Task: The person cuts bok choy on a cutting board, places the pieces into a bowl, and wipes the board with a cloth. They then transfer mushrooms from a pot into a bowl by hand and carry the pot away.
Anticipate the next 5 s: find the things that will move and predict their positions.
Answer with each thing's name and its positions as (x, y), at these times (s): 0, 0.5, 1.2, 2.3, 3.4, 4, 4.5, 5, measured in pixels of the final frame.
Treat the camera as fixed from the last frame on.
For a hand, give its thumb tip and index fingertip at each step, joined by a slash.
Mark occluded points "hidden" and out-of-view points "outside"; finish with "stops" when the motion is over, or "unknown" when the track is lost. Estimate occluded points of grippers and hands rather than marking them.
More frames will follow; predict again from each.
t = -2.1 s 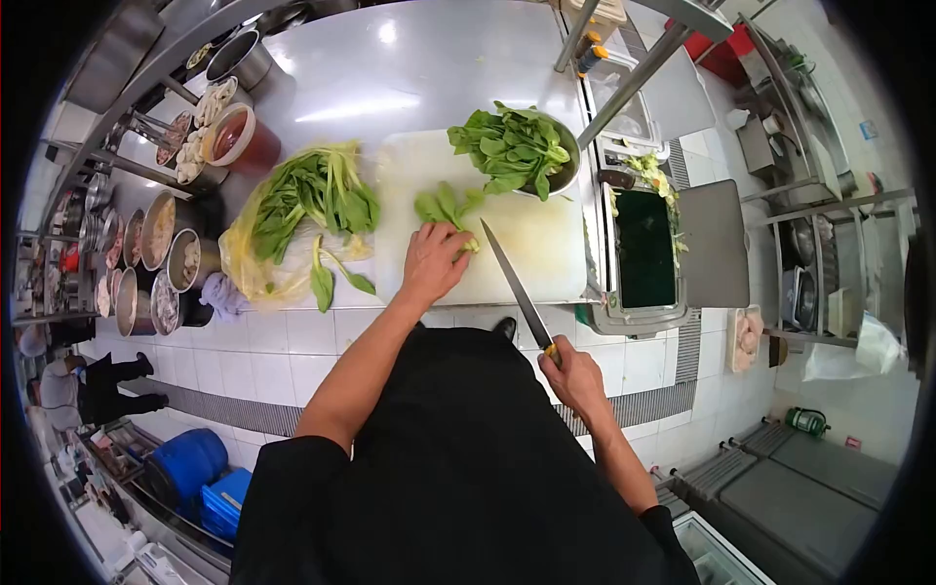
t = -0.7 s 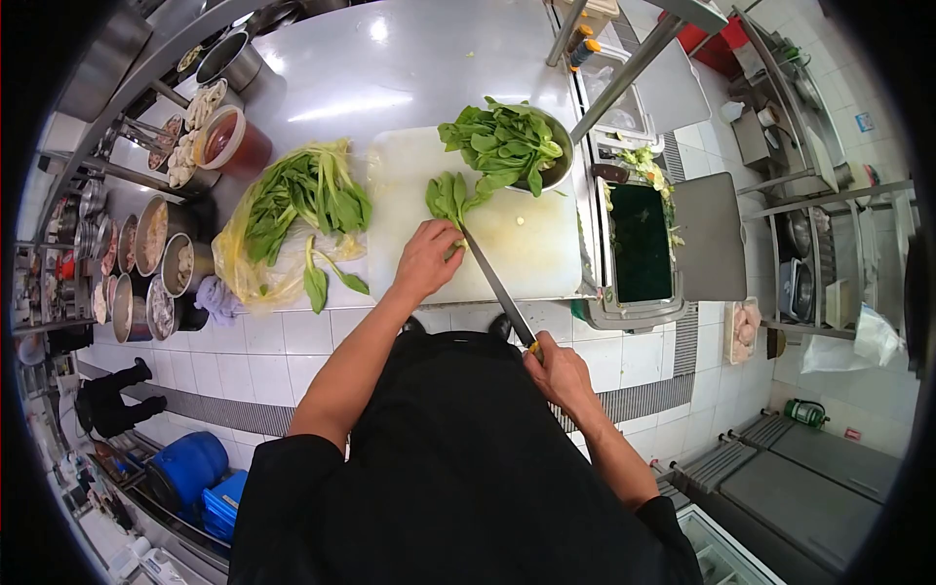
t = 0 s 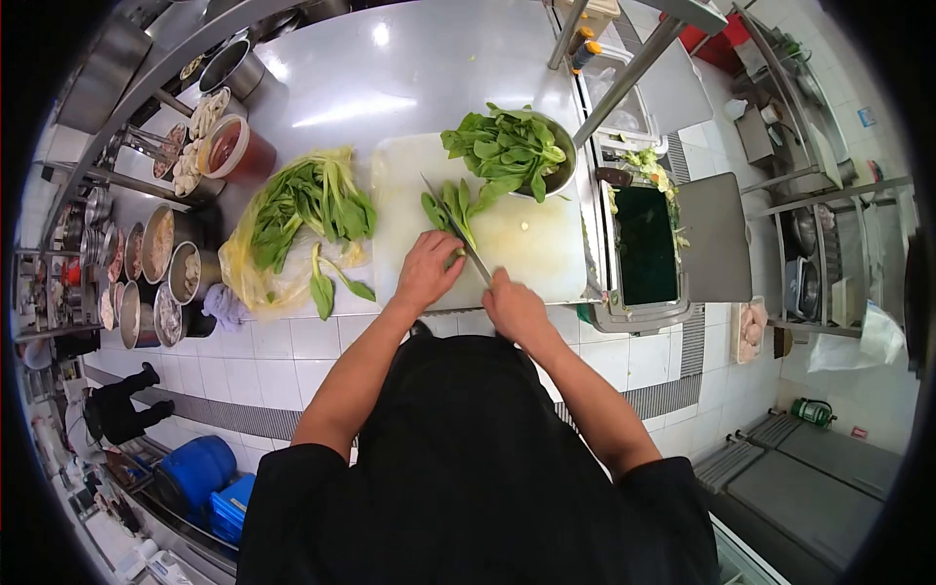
kitchen knife with yellow handle: (472, 254) (558, 308) (565, 329) (576, 313) (495, 316) (444, 325) (504, 278) (530, 289)
bok choy head: (453, 216) (534, 226) (511, 212) (554, 151) hidden hidden hidden hidden
bok choy head: hidden hidden hidden hidden hidden hidden (284, 208) (377, 173)
left hand: (460, 257)/(459, 242) (453, 250)/(474, 229) (504, 223)/(505, 210) (554, 183)/(569, 172) (279, 211)/(279, 192) (277, 244)/(282, 214) (285, 232)/(293, 210) (331, 201)/(329, 171)
right hand: (488, 292)/(501, 286) (556, 336)/(560, 345) (579, 373)/(583, 379) (576, 359)/(578, 366) (520, 365)/(530, 367) (479, 358)/(494, 349) (528, 325)/(542, 320) (551, 357)/(560, 347)

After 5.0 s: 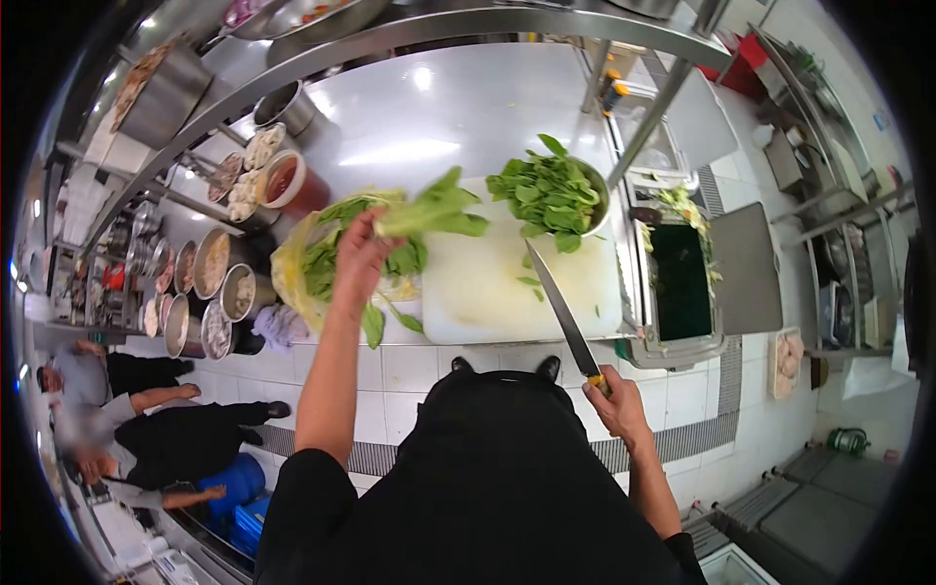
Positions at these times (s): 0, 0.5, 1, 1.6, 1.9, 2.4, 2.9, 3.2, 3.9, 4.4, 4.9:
kitchen knife with yellow handle: (567, 323) (530, 296) (569, 318) (553, 327) (555, 320) (554, 315) (533, 323) (532, 322) (530, 325) (559, 311) (549, 304)
bok choy head: (429, 214) (482, 277) (459, 289) (491, 252) (490, 248) (462, 265) (471, 251) (471, 252) (471, 258) (486, 242) (484, 241)
left hand: (386, 237)/(385, 209) (441, 307)/(441, 284) (429, 314)/(429, 294) (490, 301)/(490, 273) (499, 300)/(501, 272) (476, 312)/(468, 291) (493, 296)/(491, 278) (493, 295)/(490, 278) (476, 308)/(476, 290) (503, 281)/(510, 262) (512, 278)/(515, 265)
right hand: (586, 386)/(595, 378) (551, 356)/(561, 338) (578, 362)/(589, 358) (570, 379)/(583, 374) (573, 376)/(585, 371) (572, 367)/(585, 362) (560, 373)/(573, 369) (559, 373)/(571, 368) (556, 369)/(568, 362) (577, 362)/(591, 360) (572, 351)/(585, 350)

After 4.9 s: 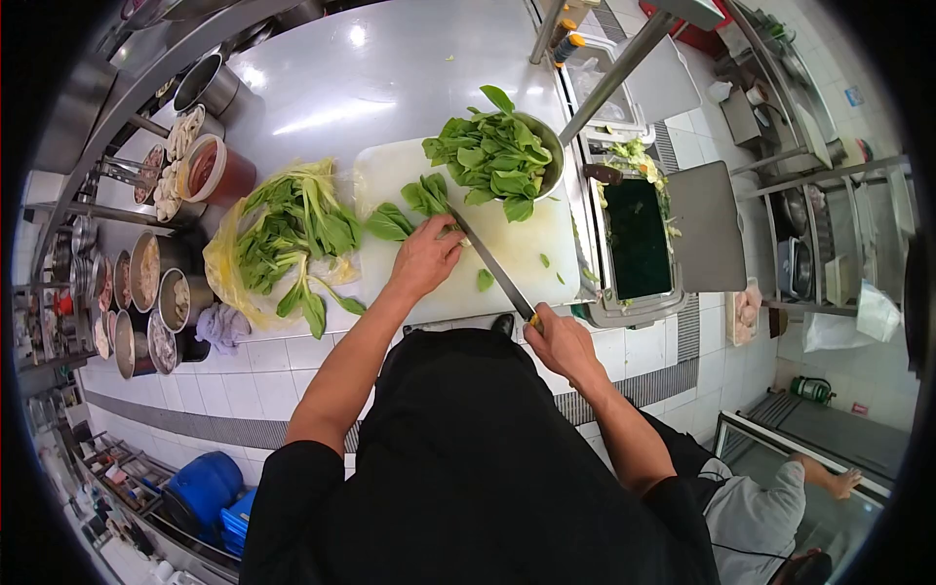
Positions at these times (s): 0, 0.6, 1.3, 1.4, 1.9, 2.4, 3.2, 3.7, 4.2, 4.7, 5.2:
kitchen knife with yellow handle: (500, 276) (480, 249) (468, 291) (466, 292) (433, 265) (484, 275) (557, 269) (599, 265) (589, 268) (505, 315) (491, 279)
bok choy head: (424, 212) (426, 214) (413, 227) (413, 228) (411, 222) (425, 227) (433, 260) (526, 143) (528, 148) hidden hidden
left hand: (458, 250)/(461, 236) (452, 257)/(453, 242) (426, 282)/(424, 265) (425, 282)/(423, 266) (427, 283)/(425, 270) (410, 255)/(417, 238) (432, 269)/(446, 250) (520, 142)/(523, 124) (545, 164)/(548, 132) (277, 227)/(273, 217) (264, 230)/(259, 216)
right hand: (529, 327)/(544, 324) (503, 281)/(515, 278) (507, 344)/(519, 337) (505, 344)/(517, 337) (461, 300)/(475, 292) (515, 331)/(527, 321) (562, 339)/(571, 329) (587, 327)/(592, 324) (589, 325)/(596, 323) (544, 355)/(553, 357) (523, 334)/(541, 332)

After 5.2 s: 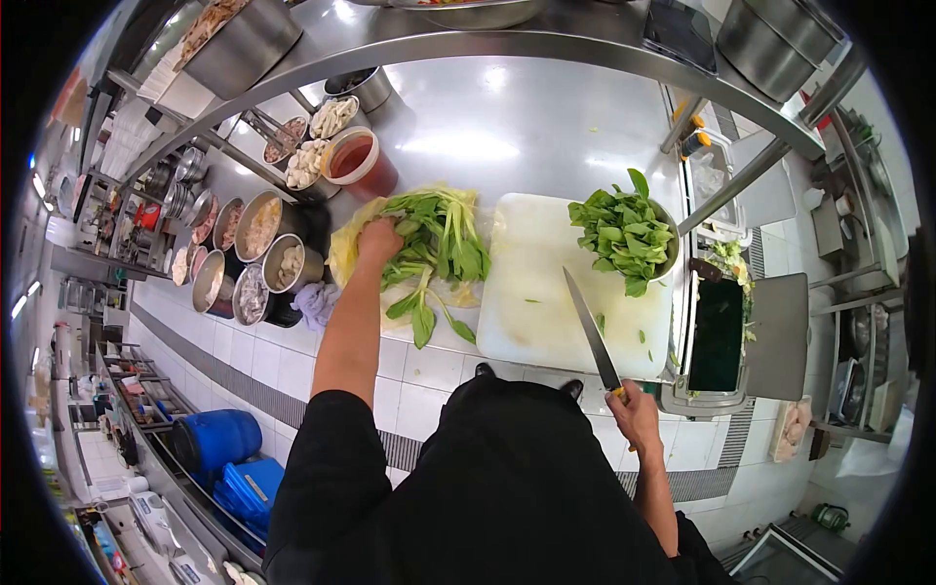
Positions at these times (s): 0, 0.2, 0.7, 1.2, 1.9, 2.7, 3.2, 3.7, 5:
kitchen knife with yellow handle: (595, 341) (593, 344) (580, 342) (601, 344) (608, 361) (615, 363) (588, 315) (643, 383) (562, 297)
bok choy head: (389, 234) (394, 234) (483, 231) (521, 246) (550, 273) (558, 311) (554, 318) (539, 283) (556, 274)
left hand: (396, 233)/(393, 219) (390, 243)/(389, 219) (485, 245)/(507, 209) (518, 262)/(541, 238) (558, 330)/(567, 305) (557, 328)/(570, 304) (550, 334)/(566, 315) (538, 330)/(533, 308) (563, 326)/(565, 307)
right hand: (609, 395)/(623, 398) (607, 395)/(621, 399) (600, 390)/(608, 386) (603, 386)/(606, 387) (614, 416)/(626, 408) (621, 419)/(632, 409) (600, 367)/(611, 363) (642, 433)/(648, 437) (574, 337)/(585, 333)

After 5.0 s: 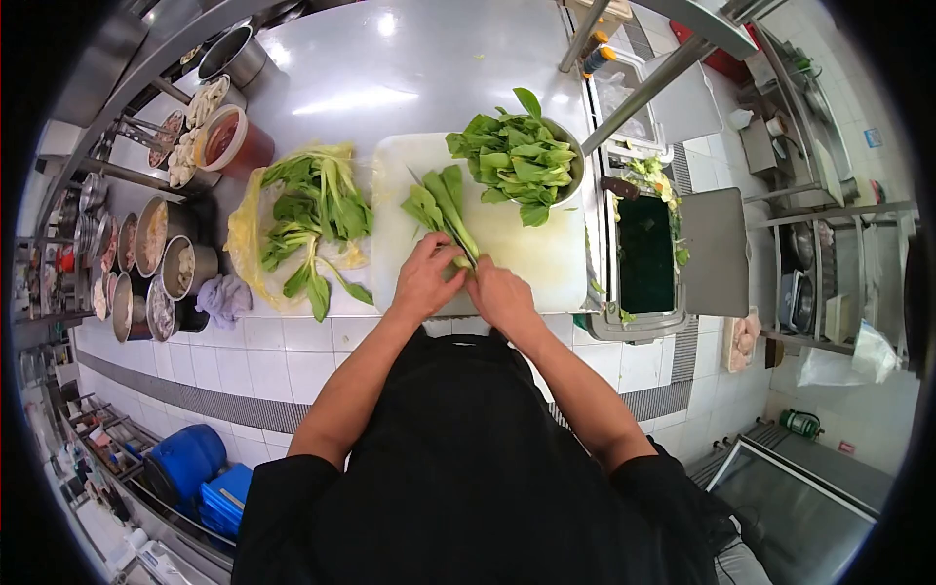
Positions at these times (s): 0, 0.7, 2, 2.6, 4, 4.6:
kitchen knife with yellow handle: (455, 238) (484, 300) (514, 280) (499, 278) (565, 312) (586, 313)
bok choy head: (443, 215) (434, 214) (443, 212) (439, 212) (438, 249) (530, 205)
left hand: (460, 270)/(458, 249) (448, 279)/(445, 261) (467, 259)/(475, 237) (470, 254)/(469, 240) (434, 273)/(465, 244) (520, 226)/(531, 194)
right hand: (475, 280)/(487, 274) (516, 357)/(530, 350) (532, 337)/(545, 332) (519, 325)/(534, 323) (570, 369)/(580, 366) (584, 367)/(594, 367)

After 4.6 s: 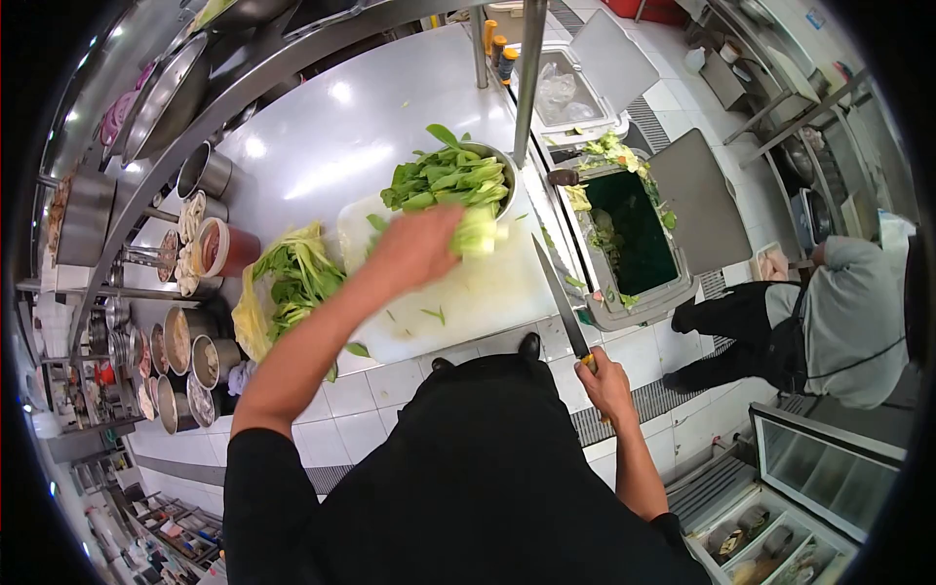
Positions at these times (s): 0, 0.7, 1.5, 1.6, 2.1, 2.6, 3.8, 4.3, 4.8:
kitchen knife with yellow handle: (566, 312) (579, 294) (499, 326) (481, 325) (453, 326) (458, 330) (586, 284) (515, 323) (473, 325)
bok choy head: (453, 231) (474, 170) hidden hidden hidden hidden hidden hidden hidden
bok choy head: hidden hidden hidden hidden (275, 261) (280, 277) (234, 258) (393, 283) (385, 289)
left hand: (451, 254)/(450, 222) (494, 183)/(487, 159) (288, 265)/(277, 260) (300, 263)/(280, 250) (280, 264)/(266, 247) (280, 247)/(278, 246) (211, 265)/(205, 244) (378, 329)/(365, 307) (404, 338)/(397, 310)
right hand: (577, 365)/(590, 362) (589, 359)/(601, 357) (539, 369)/(553, 362) (522, 369)/(536, 359) (494, 374)/(510, 361) (494, 377)/(509, 366) (588, 335)/(593, 337) (541, 383)/(554, 373) (508, 377)/(518, 361)

